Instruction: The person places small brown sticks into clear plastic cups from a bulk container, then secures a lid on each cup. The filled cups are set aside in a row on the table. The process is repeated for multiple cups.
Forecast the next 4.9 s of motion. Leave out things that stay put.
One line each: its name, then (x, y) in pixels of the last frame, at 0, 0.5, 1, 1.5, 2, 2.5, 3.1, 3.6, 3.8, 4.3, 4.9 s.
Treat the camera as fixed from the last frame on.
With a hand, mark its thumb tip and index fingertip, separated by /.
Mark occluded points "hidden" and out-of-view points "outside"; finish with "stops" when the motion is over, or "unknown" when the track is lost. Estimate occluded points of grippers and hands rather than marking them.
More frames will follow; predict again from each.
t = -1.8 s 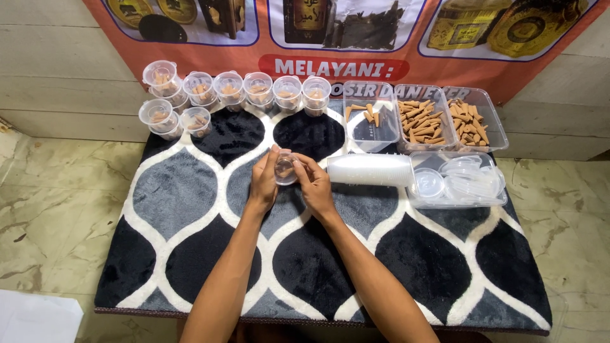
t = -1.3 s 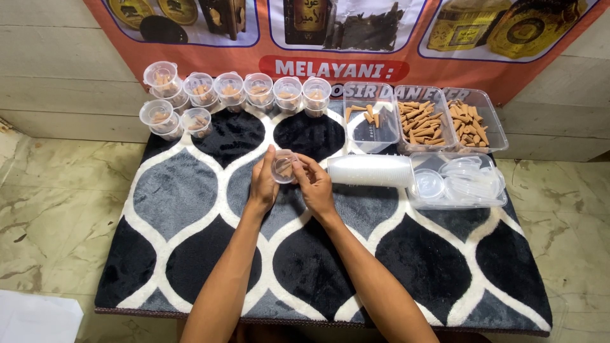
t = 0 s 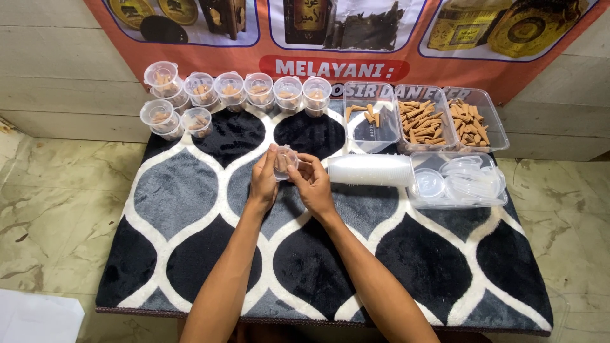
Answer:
clear lidded plastic cup of brown cones: (285, 163) (284, 164) (285, 169) (286, 169) (284, 165) (282, 164) (285, 164) (285, 164) (284, 162) (283, 163) (270, 155)
left hand: (274, 142)/(287, 151) (270, 142)/(287, 149) (276, 146)/(289, 151) (275, 143)/(292, 151) (271, 144)/(288, 149) (270, 143)/(286, 149) (275, 144)/(289, 151) (276, 144)/(289, 151) (272, 143)/(286, 150) (272, 143)/(287, 150) (283, 170)/(255, 150)

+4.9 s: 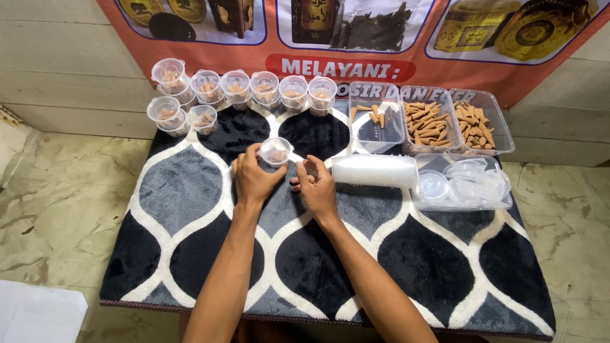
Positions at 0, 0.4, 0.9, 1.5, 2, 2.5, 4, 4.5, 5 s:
clear lidded plastic cup of brown cones: (274, 153) (231, 132) (199, 115) stops
left hand: (287, 169)/(259, 148) (246, 142)/(215, 130) (215, 127)/(181, 119) (217, 124)/(186, 122) (251, 147)/(239, 146) (299, 194)/(299, 176) (301, 194)/(299, 175) (301, 194)/(298, 175) (337, 190)/(331, 154)
right hand: (298, 163)/(307, 157) (299, 166)/(308, 158) (298, 167)/(307, 159) (295, 168)/(305, 160) (286, 181)/(288, 178) (308, 212)/(303, 202) (311, 200)/(312, 194) (353, 167)/(354, 167) (354, 166)/(354, 165)

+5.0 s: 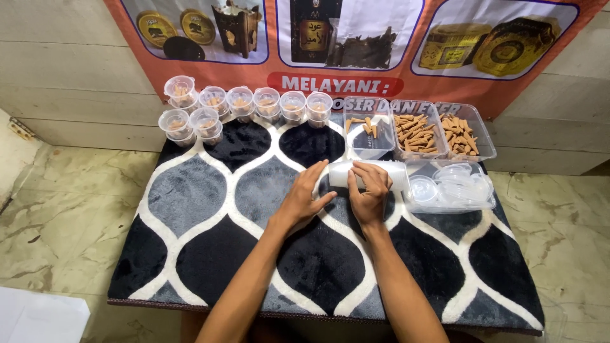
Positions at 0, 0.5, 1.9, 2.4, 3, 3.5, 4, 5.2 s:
small brown cone stick: hidden hidden hidden (333, 142) (311, 170) (316, 169) (316, 169) hidden
small brown cone stick: (348, 126) (348, 126) (348, 126) (348, 126) (348, 126) (349, 125) (352, 124) (314, 167)
left hand: (335, 195)/(328, 161) (328, 187)/(327, 164) (297, 154)/(322, 156) (297, 155)/(322, 158) (298, 155)/(321, 158) (299, 152)/(326, 160) (301, 151)/(327, 159) (302, 156)/(324, 161)
right hand: (350, 171)/(350, 170) (352, 172)/(351, 170) (360, 132)/(362, 130) (333, 151)/(334, 145) (315, 173)/(313, 170) (353, 121)/(352, 115) (349, 128)/(349, 122) (318, 169)/(317, 163)

